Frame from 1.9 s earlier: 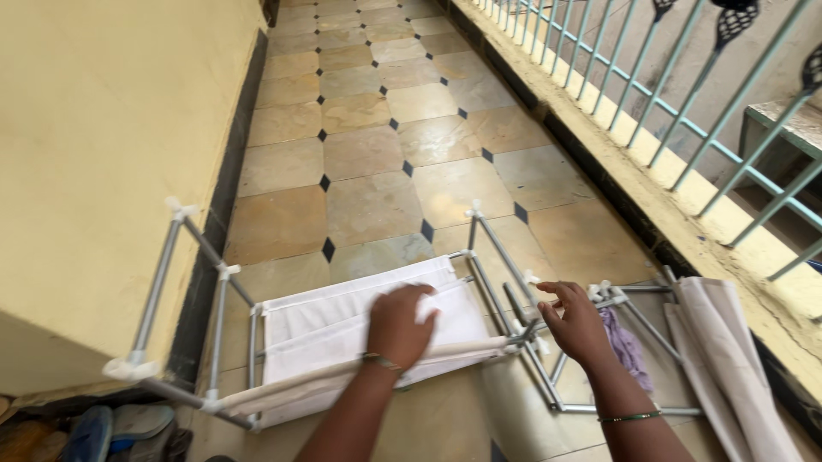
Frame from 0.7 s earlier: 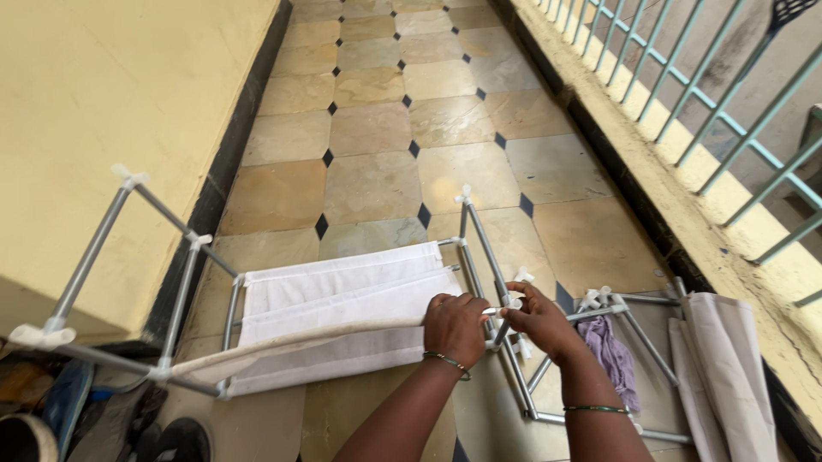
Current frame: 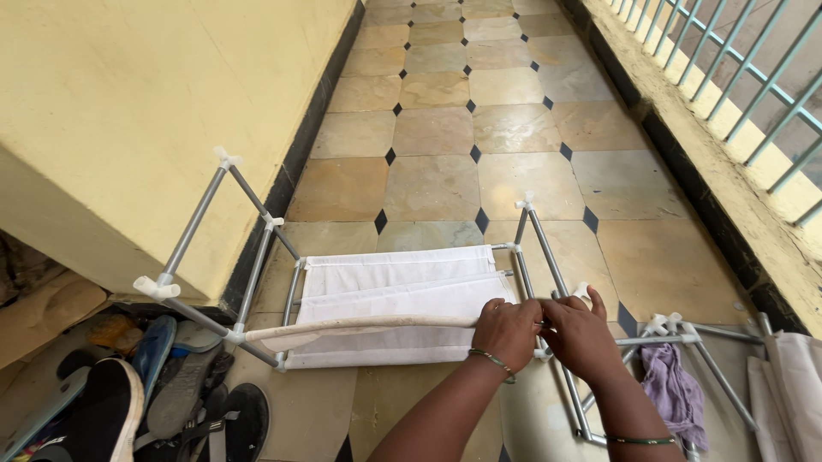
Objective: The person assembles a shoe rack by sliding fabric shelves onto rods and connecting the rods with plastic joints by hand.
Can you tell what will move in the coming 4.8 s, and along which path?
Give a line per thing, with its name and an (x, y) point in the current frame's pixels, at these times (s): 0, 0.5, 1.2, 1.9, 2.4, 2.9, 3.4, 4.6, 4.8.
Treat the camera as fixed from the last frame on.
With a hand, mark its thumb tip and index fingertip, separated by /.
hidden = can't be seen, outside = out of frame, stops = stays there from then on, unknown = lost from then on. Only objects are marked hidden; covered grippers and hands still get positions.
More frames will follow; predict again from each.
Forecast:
left hand: (538, 324)/(538, 319) (429, 319)/(419, 307) (439, 325)/(423, 305) (450, 308)/(424, 324) (531, 320)/(523, 292) (525, 317)/(531, 313) (527, 315)/(534, 315) (496, 317)/(485, 318) (495, 314)/(486, 317)
right hand: (543, 333)/(532, 298) (531, 321)/(528, 308) (535, 319)/(533, 306) (537, 313)/(538, 303) (561, 312)/(563, 292) (561, 317)/(559, 304) (548, 319)/(550, 309) (555, 315)/(551, 301) (552, 314)/(547, 306)

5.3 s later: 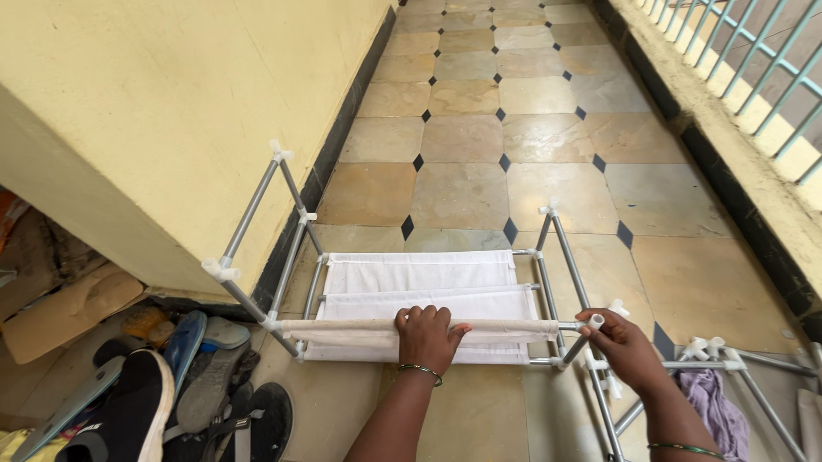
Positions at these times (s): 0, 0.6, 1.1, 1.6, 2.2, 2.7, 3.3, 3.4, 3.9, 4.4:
grey tube shoe rack frame with white joints: (411, 298) (430, 318) (444, 336) (431, 337) (443, 353) (451, 346) (455, 345) (463, 346) (473, 352) (467, 357)
white fabric shelf on rods: (421, 323) (435, 343) (452, 362) (449, 361) (454, 358) (462, 336) (473, 335) (476, 334) (484, 343) (483, 346)
left hand: (470, 325)/(445, 329) (494, 348)/(467, 347) (367, 257)/(363, 243) (334, 272)/(331, 252) (334, 292)/(329, 278) (362, 266)/(350, 257) (346, 254)/(321, 238) (356, 255)/(336, 243) (365, 241)/(364, 232) (360, 248)/(359, 227)
right hand: (579, 330)/(573, 320) (605, 354)/(613, 355) (537, 317)/(544, 305) (446, 330)/(443, 321) (460, 318)/(459, 304) (463, 272)/(446, 255) (400, 257)/(387, 242) (405, 257)/(393, 244) (417, 257)/(411, 245) (413, 258)/(408, 246)

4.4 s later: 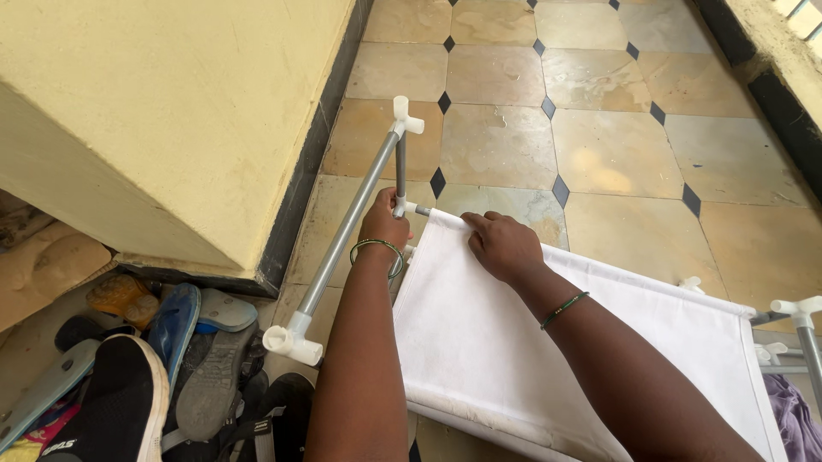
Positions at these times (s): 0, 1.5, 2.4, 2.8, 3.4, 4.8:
grey tube shoe rack frame with white joints: (542, 357) (542, 358) (514, 345) (520, 342) (515, 331) (507, 333)
white fabric shelf on rods: (572, 349) (572, 342) (538, 325) (538, 325) (506, 315) (497, 320)
short grey rod: (814, 370) (814, 370) (814, 370) (814, 370) outside outside
left hand: (403, 219)/(400, 191) (399, 223)/(393, 210) (383, 217)/(372, 203) (465, 232)/(453, 214) (697, 269)/(690, 257) (694, 252)/(695, 251)
right hand: (478, 234)/(466, 218) (447, 231)/(448, 224) (553, 234)/(547, 210) (809, 323)/(797, 309) (769, 317)/(747, 295) (747, 320)/(734, 288)

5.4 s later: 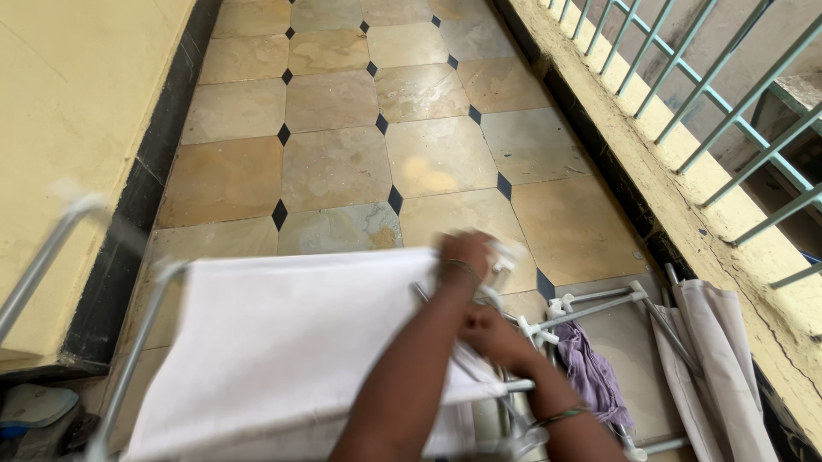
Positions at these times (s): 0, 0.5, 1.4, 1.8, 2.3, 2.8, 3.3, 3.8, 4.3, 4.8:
grey tube shoe rack frame with white joints: (321, 362) (310, 275) (296, 267) (294, 263) (286, 268) (285, 270) (281, 274) (278, 277) stops
white fabric shelf on rods: (321, 349) (315, 252) (301, 252) (297, 249) (291, 254) (287, 256) (283, 258) (282, 261) stops
short grey rod: (460, 331) (504, 340) (499, 284) (500, 270) (496, 273) (493, 274) (492, 276) (486, 274) stops
left hand: (485, 248)/(496, 244) (486, 241)/(493, 239) (471, 254)/(476, 249) (472, 260)/(473, 251) (463, 250)/(467, 244) (461, 251)/(467, 250) (456, 254)/(463, 256) stops
right hand: (457, 332)/(450, 326) (495, 315)/(484, 293) (494, 259)/(493, 245) (498, 249)/(490, 242) (492, 255)/(485, 247) (488, 257)/(481, 249) (486, 262)/(477, 254) (479, 267)/(478, 260) stops

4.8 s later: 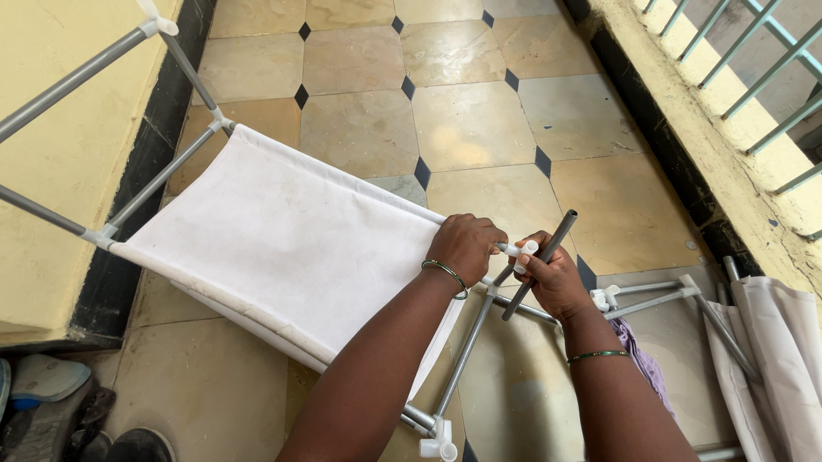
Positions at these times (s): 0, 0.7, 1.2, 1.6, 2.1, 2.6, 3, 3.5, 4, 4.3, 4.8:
grey tube shoe rack frame with white joints: (298, 259) (297, 260) (293, 264) (288, 268) (287, 269) (292, 272) (291, 270) (291, 283) (288, 278) (306, 264) (314, 240)
white fabric shelf on rods: (299, 244) (298, 245) (296, 247) (292, 252) (291, 256) (295, 258) (293, 257) (289, 263) (299, 254) (322, 235) (326, 223)
short grey rod: (538, 266) (539, 264) (536, 265) (533, 269) (531, 268) (531, 267) (526, 265) (537, 263) (536, 279) (556, 296) (551, 337)
left hand: (495, 245)/(503, 246) (492, 244)/(501, 247) (486, 243)/(500, 245) (483, 242)/(482, 242) (482, 251)/(489, 254) (485, 241)/(489, 246) (487, 239)/(488, 240) (456, 243)/(460, 220) (407, 377)/(409, 354) (462, 314)/(461, 302) (493, 308)/(500, 283)
right hand: (521, 255)/(525, 247) (521, 254)/(524, 245) (519, 255)/(522, 246) (514, 260)/(515, 251) (513, 261)/(510, 251) (513, 252)/(508, 242) (513, 247)/(511, 244) (520, 242)/(519, 231) (501, 261)/(504, 265) (518, 285)/(518, 284) (510, 318)/(513, 287)

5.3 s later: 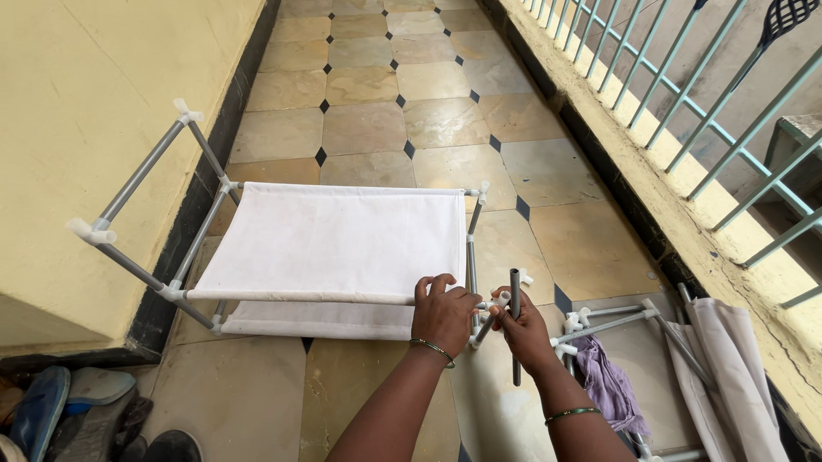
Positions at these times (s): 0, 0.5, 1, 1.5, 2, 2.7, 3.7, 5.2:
grey tube shoe rack frame with white joints: (334, 254) (334, 256) (342, 256) (340, 257) (334, 261) (346, 267) (347, 265) (328, 273)
white fabric shelf on rods: (340, 240) (342, 243) (348, 245) (347, 244) (342, 249) (351, 255) (351, 255) (335, 263)
short grey rod: (516, 327) (514, 324) (532, 331) (538, 330) (568, 295) (521, 279) (505, 276) (493, 294)
left hand: (471, 309)/(479, 301) (477, 307)/(482, 304) (455, 315)/(454, 310) (474, 331)/(471, 303) (500, 333)/(491, 310) (498, 354)/(487, 326) (506, 358)/(486, 336) (495, 223)/(494, 229)
right hand: (490, 306)/(492, 297) (486, 311)/(489, 304) (504, 318)/(504, 299) (517, 318)/(514, 294) (579, 286)/(574, 281) (525, 270)/(529, 256) (502, 269)/(494, 270) (497, 273)/(487, 267)

